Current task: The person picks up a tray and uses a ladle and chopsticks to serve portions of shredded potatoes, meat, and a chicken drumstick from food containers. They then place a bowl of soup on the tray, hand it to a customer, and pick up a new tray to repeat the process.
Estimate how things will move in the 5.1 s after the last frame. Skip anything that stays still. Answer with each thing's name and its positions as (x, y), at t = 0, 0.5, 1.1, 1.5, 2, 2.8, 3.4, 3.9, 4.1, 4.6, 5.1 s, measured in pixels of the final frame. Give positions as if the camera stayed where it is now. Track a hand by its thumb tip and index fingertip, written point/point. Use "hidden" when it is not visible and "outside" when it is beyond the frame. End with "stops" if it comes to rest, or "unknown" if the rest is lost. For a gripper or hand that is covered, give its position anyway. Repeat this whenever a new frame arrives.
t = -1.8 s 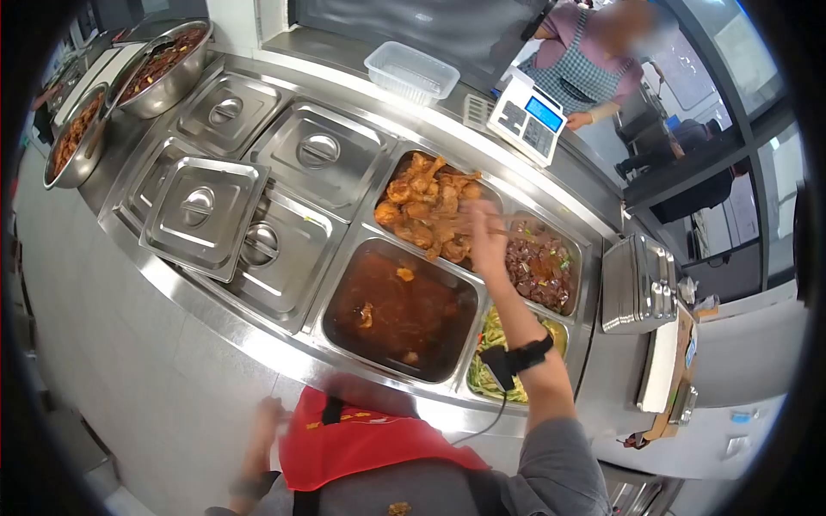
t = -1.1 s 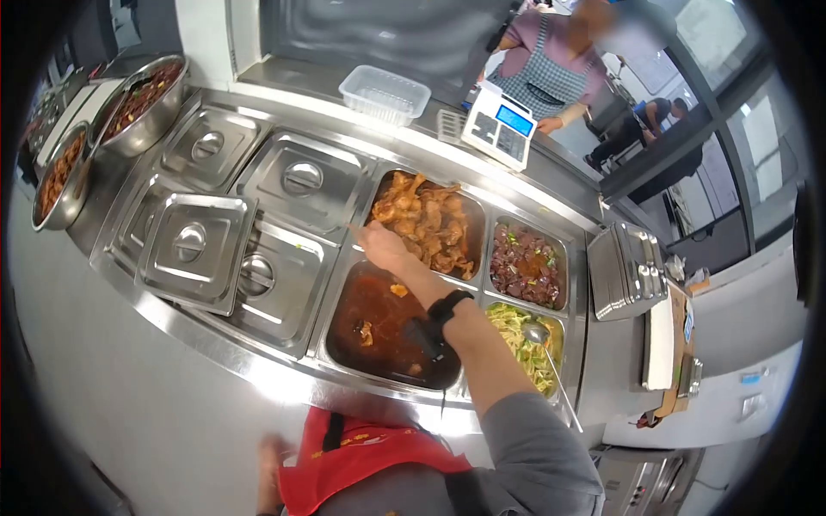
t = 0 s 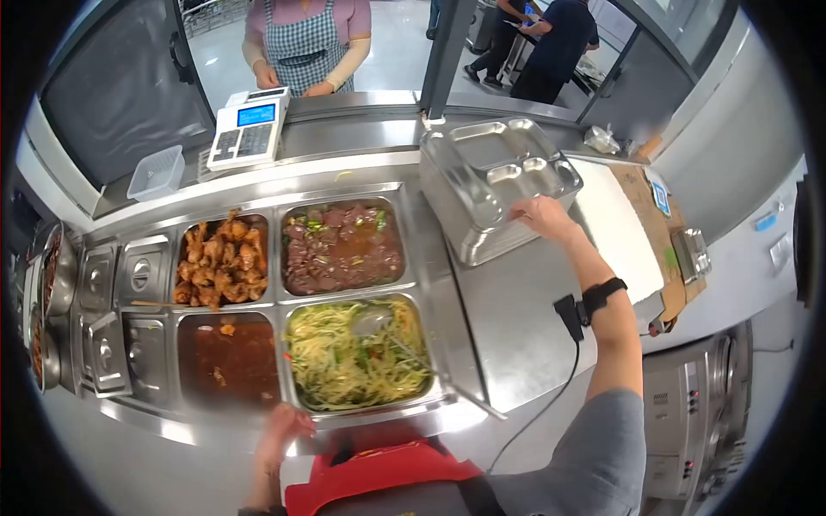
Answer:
steel compartment tray: (507, 164) (490, 232) (275, 427) (247, 469) (288, 491) (286, 487) (256, 427) (240, 402) (245, 383) (268, 385) (265, 377)
long-handled steel ladle: (413, 355) (413, 355) (423, 355) (430, 355) (418, 388) (457, 395) (440, 400) (387, 376) (394, 361) (371, 252) (376, 271)
left hand: (291, 411)/(296, 420) (385, 308)/(407, 303) (278, 409)/(278, 396) (225, 512)/(234, 501) outside (267, 512)/(271, 498) (251, 423)/(250, 413) (243, 409)/(249, 401) (243, 406)/(250, 398) (255, 448)/(262, 442) (257, 439)/(261, 434)
right hand: (522, 219)/(514, 211) (524, 272)/(523, 260) (471, 413)/(458, 392) (479, 406)/(467, 389) (475, 436)/(461, 417) (504, 433)/(488, 421) (504, 461)/(486, 442) (437, 445)/(423, 431) (445, 430)/(430, 412) (410, 288)/(398, 271) (413, 295)/(400, 284)

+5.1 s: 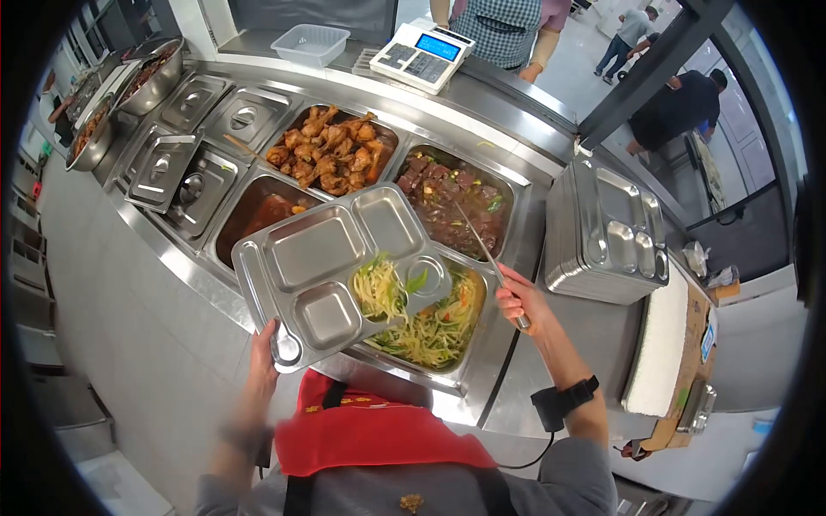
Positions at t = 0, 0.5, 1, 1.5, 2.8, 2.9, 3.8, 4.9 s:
steel compartment tray: (338, 271) (357, 258) (359, 236) (293, 258) (236, 248) (235, 246) (252, 290) (206, 334)
long-handled steel ladle: (478, 241) (492, 263) (432, 317) (414, 218) (345, 182) (351, 186) (299, 244) (269, 298)
chicken drumstick: hidden hidden hidden hidden (297, 136) (300, 139) (239, 227) (227, 279)
left hand: (271, 321)/(277, 319) (294, 293)/(302, 292) (301, 278)/(303, 280) (232, 304)/(246, 306) (181, 291)/(190, 292) (180, 289)/(191, 291) (202, 347)/(210, 343) (174, 379)/(182, 376)
right hand: (507, 281)/(500, 264) (530, 327)/(523, 305) (475, 414)/(468, 388) (445, 299)/(438, 270) (342, 210)/(346, 196) (352, 219)/(353, 202) (352, 320)/(329, 290) (278, 365)/(280, 339)

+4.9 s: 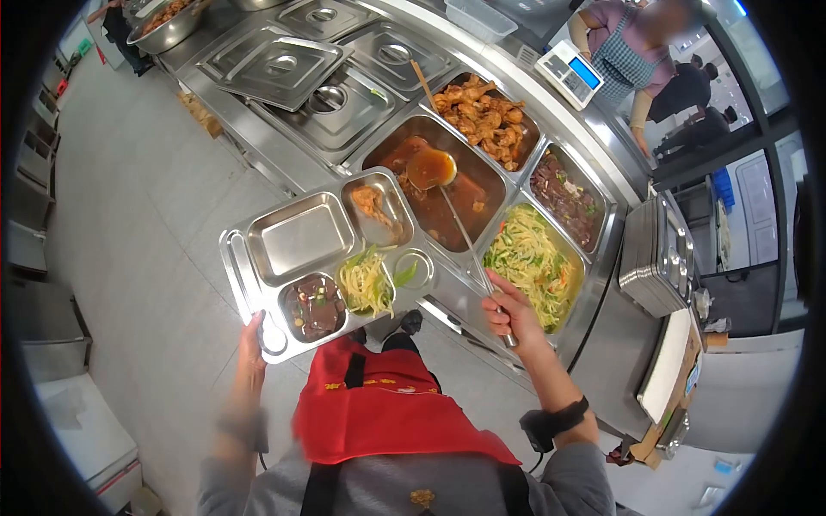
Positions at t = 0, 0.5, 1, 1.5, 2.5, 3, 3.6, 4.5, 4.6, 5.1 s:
steel compartment tray: (323, 261) (338, 252) (346, 246) (503, 179) (624, 110) (634, 90) (648, 96) (671, 107) (671, 107) hidden
long-handled steel ladle: (462, 232) (453, 242) (486, 237) (573, 318) (570, 317) (570, 315) (561, 310) (496, 201) (491, 195) (454, 223)
chicken drumstick: (369, 204) (385, 197) (401, 197) (542, 137) hidden hidden hidden hidden hidden hidden
left hand: (257, 312)/(266, 309) (274, 297)/(278, 291) (279, 297)/(282, 292) (402, 214)/(407, 218) (591, 87)/(592, 90) (609, 58)/(610, 61) (642, 85)/(638, 86) (369, 335)/(370, 335) (346, 330)/(345, 328) (280, 281)/(278, 295)
right hand: (496, 297)/(491, 273) (494, 324)/(488, 293) (516, 344)/(515, 312) (575, 376)/(578, 366) (589, 401)/(595, 390) (582, 387)/(587, 375) (562, 378)/(576, 357) (545, 270)/(545, 247) (536, 258)/(534, 234) (488, 266)/(480, 256)

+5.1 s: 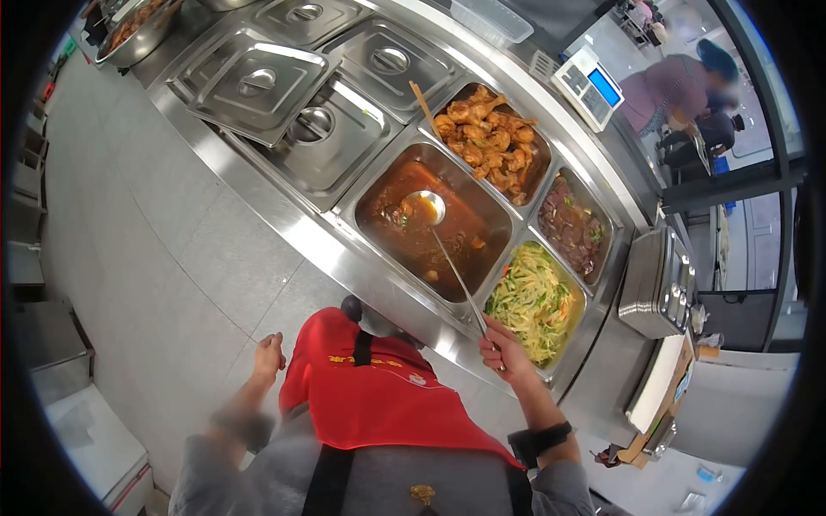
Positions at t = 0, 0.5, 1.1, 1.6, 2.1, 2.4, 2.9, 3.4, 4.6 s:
long-handled steel ladle: (457, 273) (430, 280) (417, 280) (462, 271) (509, 278) (505, 304) (459, 298) (435, 274) (531, 266)
left hand: (279, 334)/(279, 348) (284, 334)/(286, 348) (288, 336)/(287, 349) (288, 338)/(286, 352) (296, 336)/(293, 350) (295, 336)/(292, 350) (293, 336)/(290, 349) (288, 337)/(286, 352) (295, 337)/(293, 350)
right hand: (490, 333)/(482, 316) (470, 349)/(465, 327) (459, 358)/(457, 333) (498, 363)/(500, 341) (541, 354)/(543, 330) (548, 366)/(546, 345) (505, 360)/(496, 341) (467, 350)/(471, 325) (565, 345)/(556, 319)

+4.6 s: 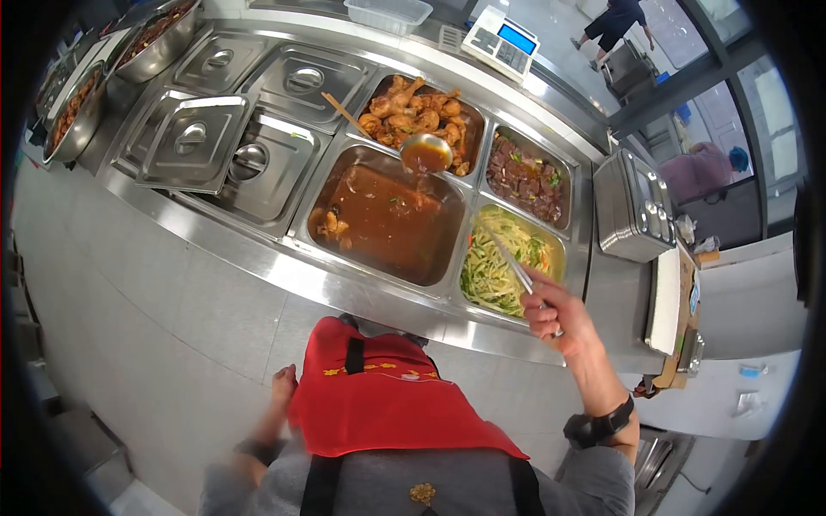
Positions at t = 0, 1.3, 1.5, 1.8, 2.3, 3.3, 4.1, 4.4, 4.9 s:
long-handled steel ladle: (484, 226) (485, 155) (456, 247) (476, 266) (584, 218) (571, 214) stops
steel meal tray with rice and soup bowl: hidden (597, 79) (597, 79) (597, 79) (597, 79) (597, 79) (597, 79) (597, 79) (570, 78)
left hand: (292, 365)/(295, 378) (293, 369)/(293, 373) (308, 356)/(306, 360) (362, 386)/(357, 379) (451, 350)/(450, 344) (577, 70)/(569, 83) (576, 61)/(561, 73) (563, 47)/(547, 56) (530, 43)/(532, 54)
right hand: (539, 290)/(523, 267) (519, 240)/(517, 215) (508, 322)/(505, 296) (527, 341)/(520, 318) (602, 265)/(596, 250) (593, 257)/(586, 248) stops

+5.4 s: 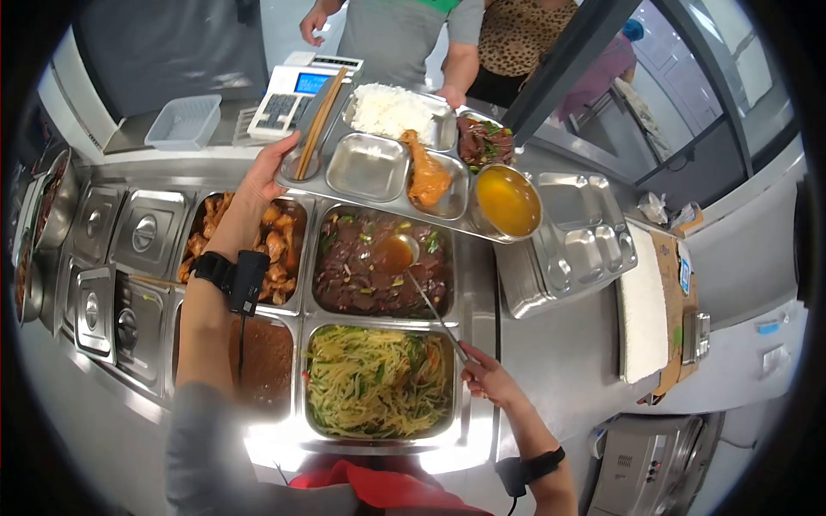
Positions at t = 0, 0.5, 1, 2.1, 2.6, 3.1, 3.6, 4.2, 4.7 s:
long-handled steel ladle: (429, 302) (448, 311) (459, 316) (459, 316) (459, 316) (448, 311) (444, 311) (466, 360) (449, 379)
steel meal tray with rice and soup bowl: (398, 157) (425, 200) (428, 211) (361, 323) (364, 378) (381, 402) (385, 395) (382, 384) (378, 378)
left hand: (296, 134)/(314, 141) (310, 193)/(326, 193) (305, 203)/(322, 203) (252, 367)/(260, 355) (271, 423)/(278, 414) (289, 434)/(295, 424) (296, 429)/(302, 420) (296, 412)/(307, 409) (290, 403)/(303, 401)
right hand: (468, 366)/(462, 346) (494, 345)/(493, 334) (541, 280)/(531, 268) (498, 379)/(483, 373) (485, 417)/(477, 412) (504, 364)/(503, 345) (487, 348)/(477, 343) (536, 401)/(520, 389) (531, 428)/(525, 408)

